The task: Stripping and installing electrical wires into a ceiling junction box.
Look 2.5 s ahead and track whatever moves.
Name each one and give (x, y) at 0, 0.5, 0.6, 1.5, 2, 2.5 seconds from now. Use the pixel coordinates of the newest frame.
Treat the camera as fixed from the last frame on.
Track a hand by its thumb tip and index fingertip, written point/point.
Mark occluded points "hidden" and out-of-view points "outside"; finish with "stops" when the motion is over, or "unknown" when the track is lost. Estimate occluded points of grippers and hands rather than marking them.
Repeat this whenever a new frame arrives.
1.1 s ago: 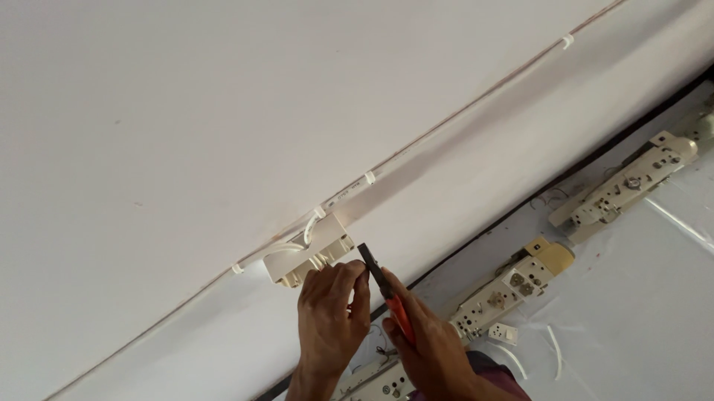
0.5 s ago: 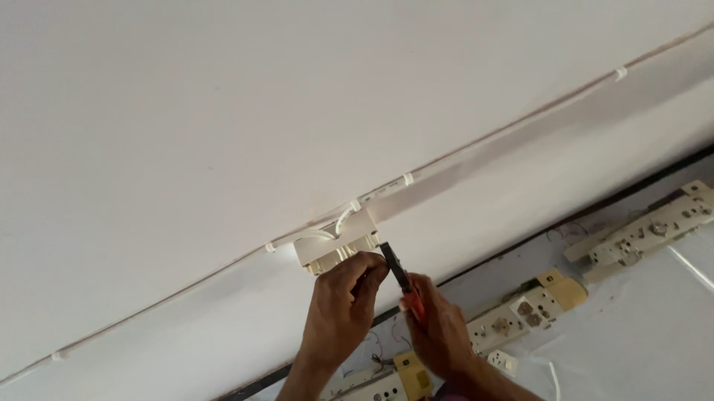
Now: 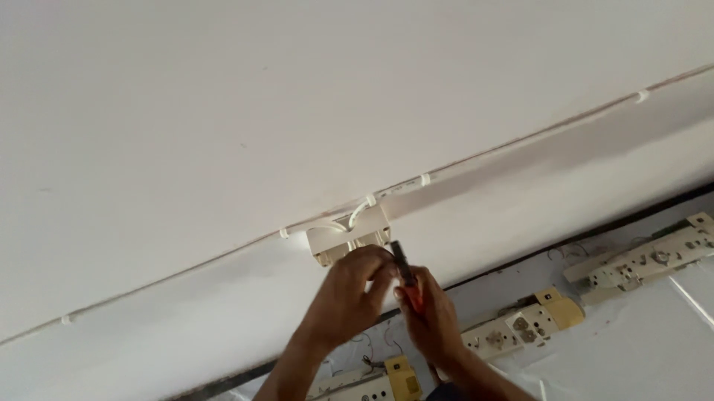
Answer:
red-handled pliers: (408, 281) (432, 266) (460, 263) (386, 254) (389, 239) (378, 247)
bunch of red, green and black wires: hidden (375, 271) (375, 273) (350, 272) (348, 256) (356, 271)
left hand: (390, 265)/(395, 271) (397, 265)/(373, 280) (397, 266)/(369, 283) (340, 293)/(332, 283) (368, 296)/(366, 288) (341, 280)/(327, 283)
right hand: (401, 289)/(404, 274) (412, 268)/(406, 276) (443, 257)/(430, 261) (356, 266)/(351, 261) (366, 252)/(359, 247) (355, 265)/(353, 260)

